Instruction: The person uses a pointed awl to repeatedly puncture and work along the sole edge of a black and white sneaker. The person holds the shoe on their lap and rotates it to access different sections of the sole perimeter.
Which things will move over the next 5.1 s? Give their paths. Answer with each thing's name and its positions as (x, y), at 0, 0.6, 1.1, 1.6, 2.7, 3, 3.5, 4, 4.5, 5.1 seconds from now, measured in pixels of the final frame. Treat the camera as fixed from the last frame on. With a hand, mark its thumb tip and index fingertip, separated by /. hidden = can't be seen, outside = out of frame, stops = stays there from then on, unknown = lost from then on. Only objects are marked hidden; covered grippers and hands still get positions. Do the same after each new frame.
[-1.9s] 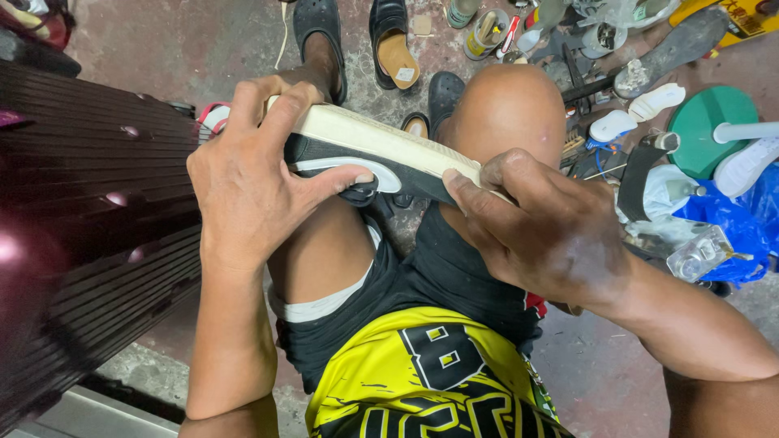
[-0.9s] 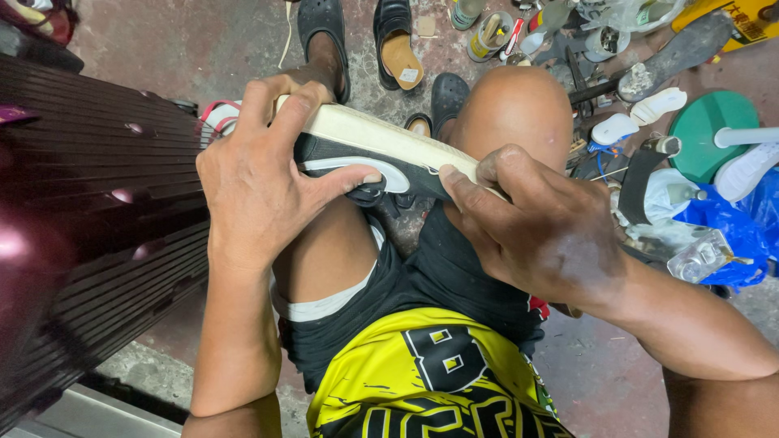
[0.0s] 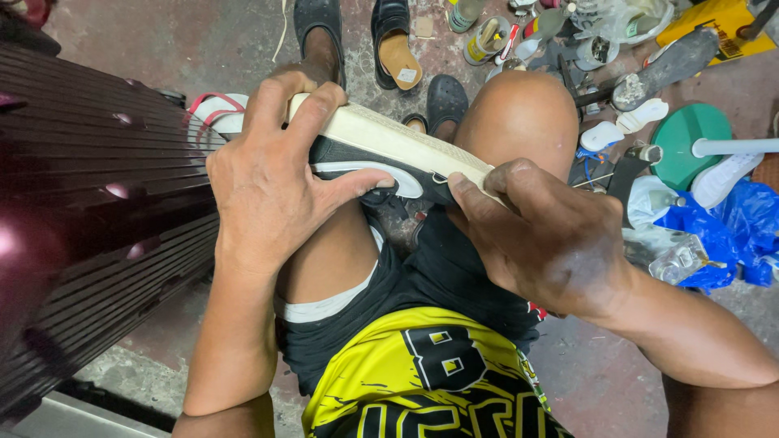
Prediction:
black and white sneaker: (396, 156) (398, 154) (406, 153) (403, 152) (413, 165) (422, 164) (394, 155) (382, 148) (415, 162) (418, 111)
wooden-handled awl: (493, 200) (486, 197) (487, 203) (482, 197) (557, 151) (571, 140) (487, 187) (458, 188) (580, 124) (615, 195)
left hand: (391, 177)/(335, 94) (393, 179)/(337, 97) (400, 180)/(349, 92) (397, 181)/(347, 94) (400, 182)/(337, 79) (402, 176)/(338, 82) (392, 178)/(329, 76) (389, 179)/(328, 79) (342, 176)/(338, 80) (338, 165)/(341, 137)
right hand: (460, 218)/(452, 182) (460, 207)/(443, 179) (467, 207)/(454, 186) (461, 201)/(447, 176) (529, 135)/(535, 109) (583, 142)/(576, 119) (467, 207)/(455, 178) (448, 204)/(424, 165) (594, 127)/(575, 97) (635, 181)/(612, 148)

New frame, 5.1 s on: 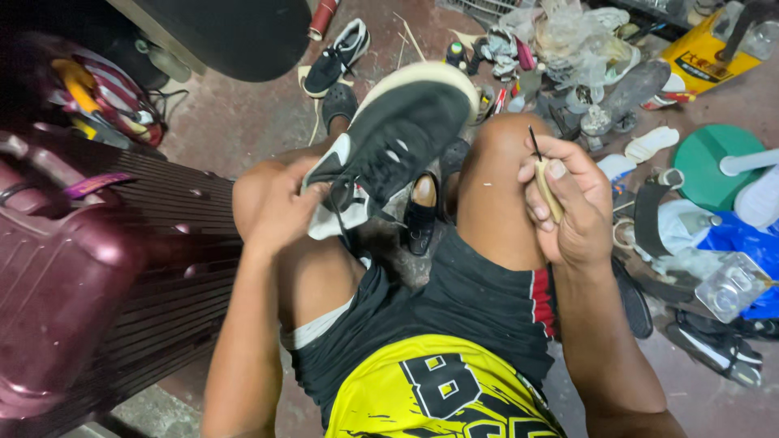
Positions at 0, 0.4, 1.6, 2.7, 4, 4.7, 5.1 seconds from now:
black and white sneaker: (392, 140) (344, 149) (340, 121) outside (463, 13) stops
black and white sneaker: (336, 57) (336, 57) (336, 57) (336, 57) outside outside outside
wooden-handled awl: (545, 183) (466, 191) (428, 206) (549, 188) hidden (600, 221) (541, 161)
left hand: (331, 186)/(333, 165) (359, 207)/(378, 201) (369, 208)/(399, 195) (387, 61)/(388, 84) outside outside (405, 9)/(409, 19)
right hand: (556, 167)/(536, 145) (461, 202)/(455, 173) (398, 228)/(407, 178) (539, 190)/(543, 172) (506, 118)/(509, 117) (593, 219)/(592, 213) (482, 172)/(532, 137)

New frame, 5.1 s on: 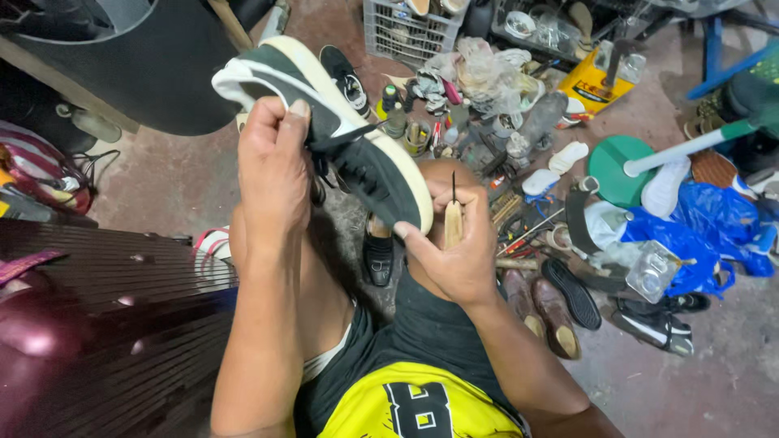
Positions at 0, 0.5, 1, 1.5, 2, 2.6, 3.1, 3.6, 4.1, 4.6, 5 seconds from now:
black and white sneaker: (335, 131) (358, 219) (417, 204) (436, 200) (420, 202) (411, 203) (383, 195) (378, 199) (375, 202) stops
wooden-handled awl: (453, 219) (492, 299) (504, 212) (493, 209) (501, 225) (495, 242) (486, 263) (470, 280) (462, 280) (455, 274) (453, 273)
left hand: (299, 104)/(305, 112) (339, 191)/(346, 175) (408, 261)/(406, 259) (451, 244)/(454, 229) (458, 249)/(459, 243) (477, 277)/(459, 253) (452, 267)/(443, 252) (448, 267)/(436, 251) (443, 269)/(433, 252) stops
right hand: (401, 234)/(440, 198) (450, 302)/(478, 283) (516, 199)/(490, 213) (477, 212)/(468, 207) (480, 219)/(476, 197) (492, 243)/(465, 223) (487, 263)/(471, 241) (475, 284)/(467, 263) (469, 285)/(459, 262) stops

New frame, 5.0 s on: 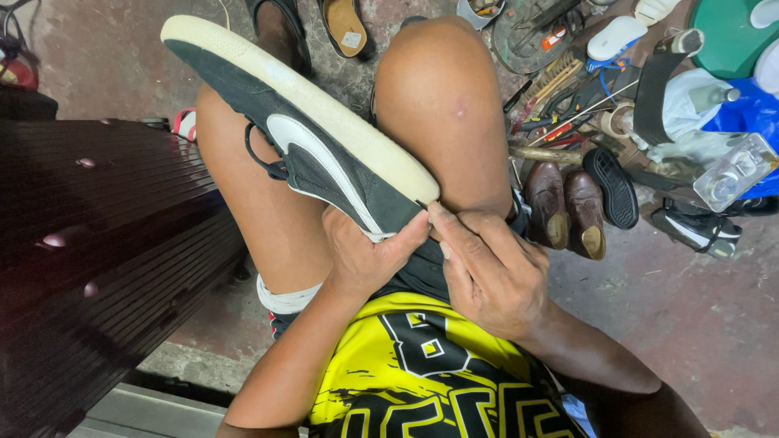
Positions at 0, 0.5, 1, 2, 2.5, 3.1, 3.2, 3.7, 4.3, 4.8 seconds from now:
wooden-handled awl: (438, 224) (435, 224) (431, 225) (424, 228) (421, 226) (418, 224) (418, 224) (438, 233) (425, 222) (419, 221)
right hand: (453, 238)/(440, 206) (450, 237)/(435, 203) (443, 230)/(429, 199) (436, 227)/(421, 194) (430, 230)/(417, 190) (430, 231)/(414, 186) (428, 229)/(412, 186) (429, 237)/(428, 197) (433, 243)/(422, 209) (425, 238)/(416, 203)

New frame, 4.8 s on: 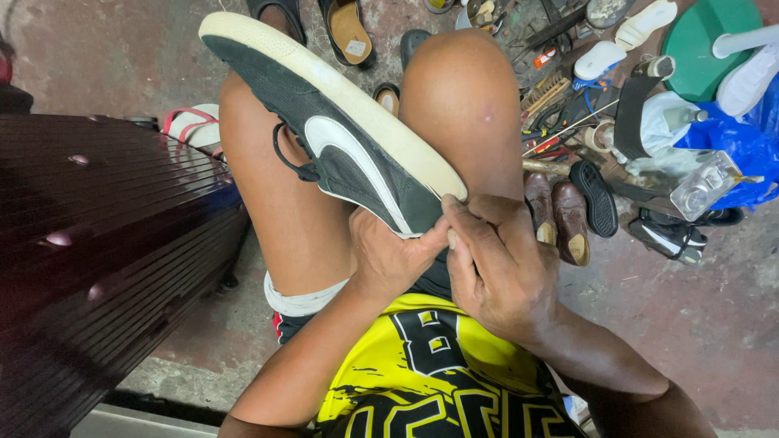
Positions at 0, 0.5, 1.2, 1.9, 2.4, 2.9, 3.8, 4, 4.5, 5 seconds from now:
black and white sneaker: (338, 125) (338, 126) (337, 126) (344, 124) (345, 159) (348, 160) (334, 169) (335, 166) stops
wooden-handled awl: (453, 217) (449, 214) (444, 212) (459, 223) (486, 249) (517, 249) (476, 247) (463, 245) (456, 242) (454, 239)
left hand: (454, 212)/(439, 195) (456, 214)/(438, 193) (452, 222)/(432, 199) (450, 229)/(440, 197) (466, 241)/(450, 213) (465, 246)/(455, 220) (454, 238)/(439, 211) stops
right hand: (457, 234)/(453, 199) (451, 229)/(449, 196) (444, 231)/(442, 192) (459, 229)/(450, 194) (475, 243)/(466, 212) (480, 238)/(492, 202) (481, 253)/(474, 224) (473, 257)/(464, 229) (467, 256)/(458, 225) (464, 254)/(454, 223)

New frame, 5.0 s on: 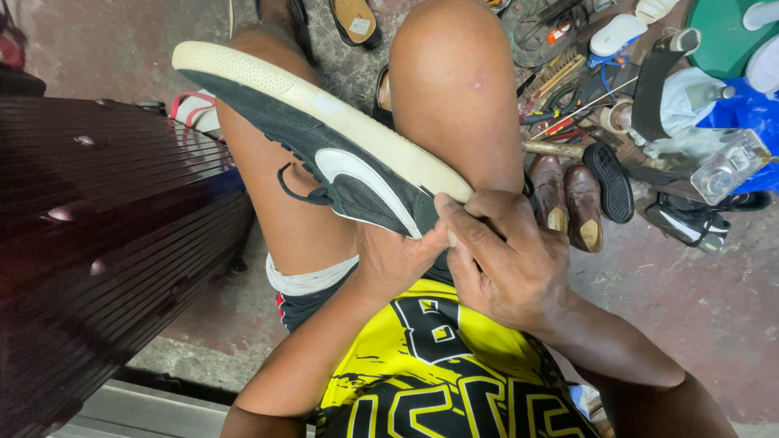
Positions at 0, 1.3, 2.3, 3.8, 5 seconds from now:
wooden-handled awl: (448, 217) (433, 204) (435, 207) (432, 203) (506, 206)
right hand: (459, 233)/(448, 199) (443, 221)/(433, 186) (445, 230)/(435, 192) (440, 216)/(432, 184) (468, 196)/(463, 165)

